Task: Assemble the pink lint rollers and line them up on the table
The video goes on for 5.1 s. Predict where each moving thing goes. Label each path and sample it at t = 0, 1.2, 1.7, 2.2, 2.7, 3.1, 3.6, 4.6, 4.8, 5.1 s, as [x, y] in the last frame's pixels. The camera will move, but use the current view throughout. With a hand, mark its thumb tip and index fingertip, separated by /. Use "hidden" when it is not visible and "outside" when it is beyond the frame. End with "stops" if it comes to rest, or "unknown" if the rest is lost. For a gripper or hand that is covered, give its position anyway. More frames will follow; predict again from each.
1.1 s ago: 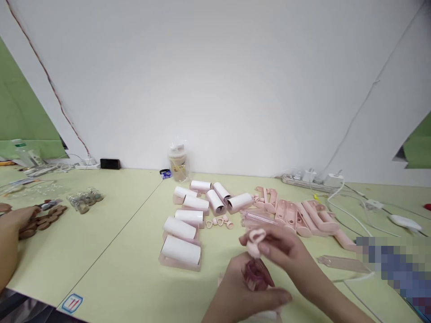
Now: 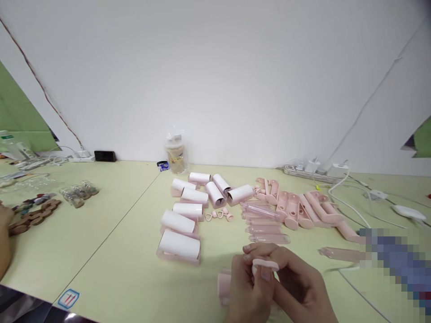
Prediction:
pink lint roller with clear handle: [246, 289] [237, 168] stops
pink heart-shaped handle cap: [265, 266] [240, 143] [239, 147] stops
white adhesive paper roll: [180, 245] [180, 245] [201, 255] [227, 267] [266, 246] [259, 267] [259, 267] [259, 267] [260, 270] [256, 266]
translucent pink roller cover: [178, 257] hidden hidden [219, 277] [230, 246] [233, 224] [275, 204] [236, 247] [241, 234] [241, 234]
round pink roll end plug: hidden hidden hidden hidden [228, 247] [225, 226] [235, 235] [260, 254] [263, 261] [259, 263]
round pink roll end plug: hidden hidden hidden hidden [240, 249] [238, 221] [252, 235] [292, 277] [296, 276] [290, 274]
right hand: [263, 273]/[261, 275] [236, 146]/[236, 142] [241, 166]/[241, 160] [242, 265]/[232, 244] [262, 251]/[255, 229] [263, 240]/[254, 225] [274, 211]/[273, 211] [267, 269]/[249, 257] [267, 276]/[251, 260] [264, 279]/[257, 270]

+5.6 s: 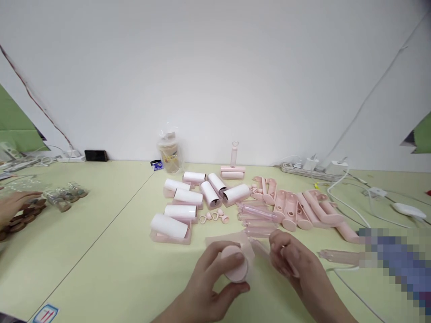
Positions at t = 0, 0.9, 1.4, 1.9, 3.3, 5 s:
white adhesive paper roll: [233, 267] [243, 265] [245, 271] [244, 269] [210, 242] [231, 248]
round pink roll end plug: [235, 265] [219, 235] [221, 236] [220, 236] hidden hidden
round pink roll end plug: [291, 263] [268, 299] [269, 306] [267, 300] [199, 322] hidden
left hand: [241, 286]/[239, 257] [222, 239]/[226, 239] [225, 242]/[229, 242] [224, 241]/[227, 243] [211, 217]/[214, 218] [224, 222]/[234, 229]
right hand: [279, 248]/[266, 254] [268, 315]/[272, 306] [271, 318]/[254, 281] [270, 297]/[253, 267] outside [258, 277]/[277, 301]

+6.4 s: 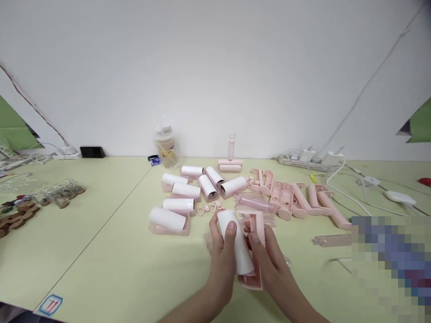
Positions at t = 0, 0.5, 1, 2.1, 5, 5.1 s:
white adhesive paper roll: hidden [226, 232] [232, 227] [206, 219] hidden [224, 230]
round pink roll end plug: hidden [240, 267] [255, 260] hidden hidden hidden
pink roller housing: [256, 250] [277, 253] [286, 243] [251, 260] [261, 269] [275, 257]
right hand: [252, 228]/[243, 226] [266, 239]/[261, 233] [267, 235]/[269, 252] [251, 264]/[246, 258] [246, 262]/[255, 258] [254, 246]/[264, 255]

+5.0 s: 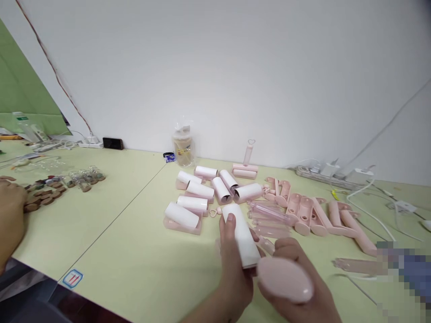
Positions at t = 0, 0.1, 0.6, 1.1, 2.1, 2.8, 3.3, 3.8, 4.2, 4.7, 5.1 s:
white adhesive paper roll: hidden [241, 234] [250, 246] [256, 247] [269, 252] [260, 275] [256, 284] [255, 256] [284, 244] [249, 267] [247, 269]
translucent pink roller cover: [228, 247] [228, 247] [228, 247] [228, 247] [228, 247] [228, 247] [228, 247] [228, 247] [239, 245] [243, 273] [247, 274]
pink roller housing: [284, 280] [301, 269] [282, 259] [282, 259] [290, 257] [282, 275] [277, 284] [271, 255] [288, 229] [253, 253] [250, 257]
right hand: [265, 269]/[275, 267] [276, 255]/[286, 266] [271, 228]/[264, 230] [272, 224]/[262, 230] [291, 228]/[278, 216] unknown

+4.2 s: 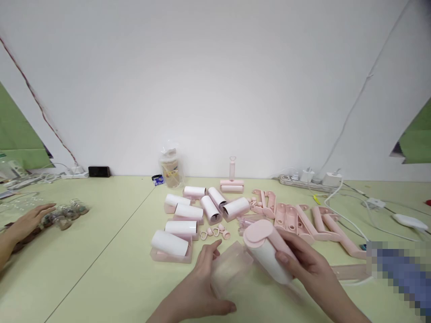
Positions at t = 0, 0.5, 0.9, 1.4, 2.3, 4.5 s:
white adhesive paper roll: [271, 260] [241, 293] [240, 296] [248, 299] [248, 300] hidden
translucent pink roller cover: [231, 269] [237, 302] [240, 302] [247, 306] [247, 307] hidden
pink roller housing: [273, 244] [244, 276] [242, 281] [248, 283] [246, 283] hidden
translucent pink handle: [256, 222] [256, 222] [256, 222] [261, 225] [258, 272] hidden
pink heart-shaped handle cap: [226, 234] [226, 234] [226, 234] [226, 234] [226, 234] [254, 259]
left hand: [230, 309]/[218, 241] [233, 316]/[227, 252] [228, 313]/[232, 262] [230, 317]/[234, 262] [233, 318]/[234, 263] unknown
right hand: [275, 249]/[269, 232] [244, 289]/[234, 272] [250, 291]/[235, 274] [265, 227]/[265, 223] [266, 280]/[253, 273] [258, 264]/[241, 253]

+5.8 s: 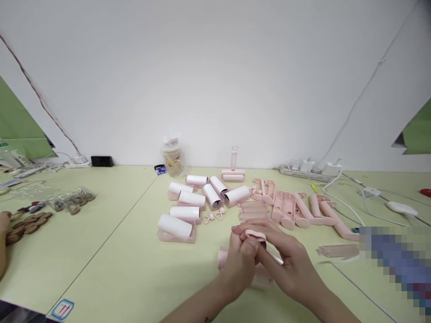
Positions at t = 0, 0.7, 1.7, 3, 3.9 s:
white adhesive paper roll: [246, 276] [249, 280] [256, 175] stops
translucent pink roller cover: [248, 282] [251, 286] [255, 179] stops
pink roller housing: [242, 265] [248, 269] [259, 168] stops
translucent pink handle: [251, 252] [255, 254] [267, 152] [260, 158] [260, 158]
pink heart-shaped handle cap: [255, 237] [255, 234] [276, 134] [263, 147] [263, 147]
white adhesive paper roll: [176, 226] [176, 226] [176, 226] [180, 229] [253, 243]
translucent pink roller cover: [175, 238] [175, 238] [175, 238] [182, 241] [221, 241]
left hand: [260, 237]/[257, 240] [254, 234]/[254, 250] [227, 219]/[226, 229] [168, 245]/[165, 232] [214, 252]/[214, 228]
right hand: [253, 242]/[237, 233] [244, 232]/[229, 237] [267, 138]/[266, 136] [278, 217]/[269, 213] [248, 256]/[241, 227]

